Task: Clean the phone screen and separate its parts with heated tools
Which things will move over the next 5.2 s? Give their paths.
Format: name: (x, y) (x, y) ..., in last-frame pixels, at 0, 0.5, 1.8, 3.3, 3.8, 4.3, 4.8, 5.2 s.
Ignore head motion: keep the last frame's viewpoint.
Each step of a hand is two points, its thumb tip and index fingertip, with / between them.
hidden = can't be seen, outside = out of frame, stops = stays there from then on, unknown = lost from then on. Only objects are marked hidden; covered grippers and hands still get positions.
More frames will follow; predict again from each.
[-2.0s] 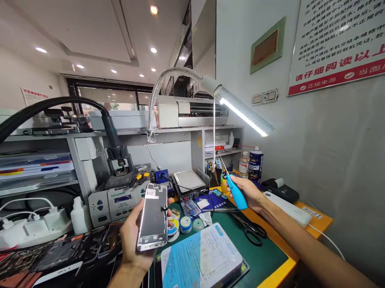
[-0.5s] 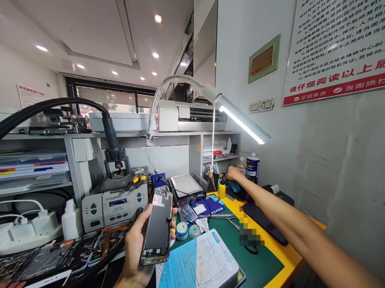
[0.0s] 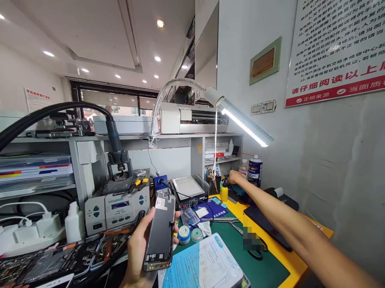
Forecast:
phone screen assembly: (161, 231) (160, 230) (162, 232) (170, 227) (164, 235) (159, 242) (160, 242) (162, 238)
curved metal tweezers: (226, 220) (226, 220) (220, 218) (206, 201) (207, 203) (202, 197) stops
left hand: (162, 210)/(170, 203) (162, 210)/(172, 205) (165, 212)/(171, 203) (159, 214)/(180, 217) unknown

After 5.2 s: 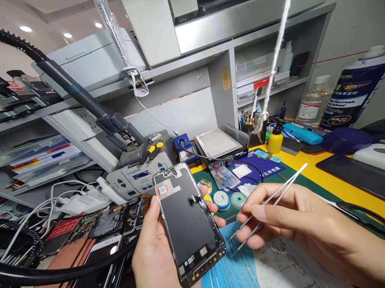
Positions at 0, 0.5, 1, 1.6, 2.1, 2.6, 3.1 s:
phone screen assembly: (188, 224) (192, 224) (194, 224) stops
curved metal tweezers: (269, 206) (308, 232) (309, 231) (307, 227) (303, 213) (299, 212) (295, 214)
left hand: (168, 200)/(194, 190) (174, 193)/(201, 189) (176, 193)/(204, 191) (184, 194)/(208, 191) (188, 196)/(210, 193) (187, 195)/(210, 193) (184, 194)/(212, 195)
right hand: (249, 208)/(245, 218) (262, 237)/(258, 239) (262, 239)/(256, 239) (263, 239)/(258, 242) (256, 231)/(250, 233) (255, 226)/(251, 231) (256, 234)/(249, 236)

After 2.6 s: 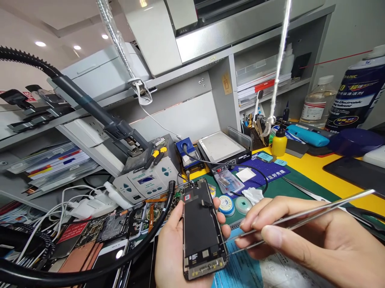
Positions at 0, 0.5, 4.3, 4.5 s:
curved metal tweezers: (302, 219) (299, 221) hidden (310, 244)
left hand: (191, 200)/(214, 198) (187, 199)/(215, 200) (175, 198)/(215, 198) (175, 198)/(214, 198)
right hand: (258, 233)/(254, 238) (259, 241)/(253, 243) unknown

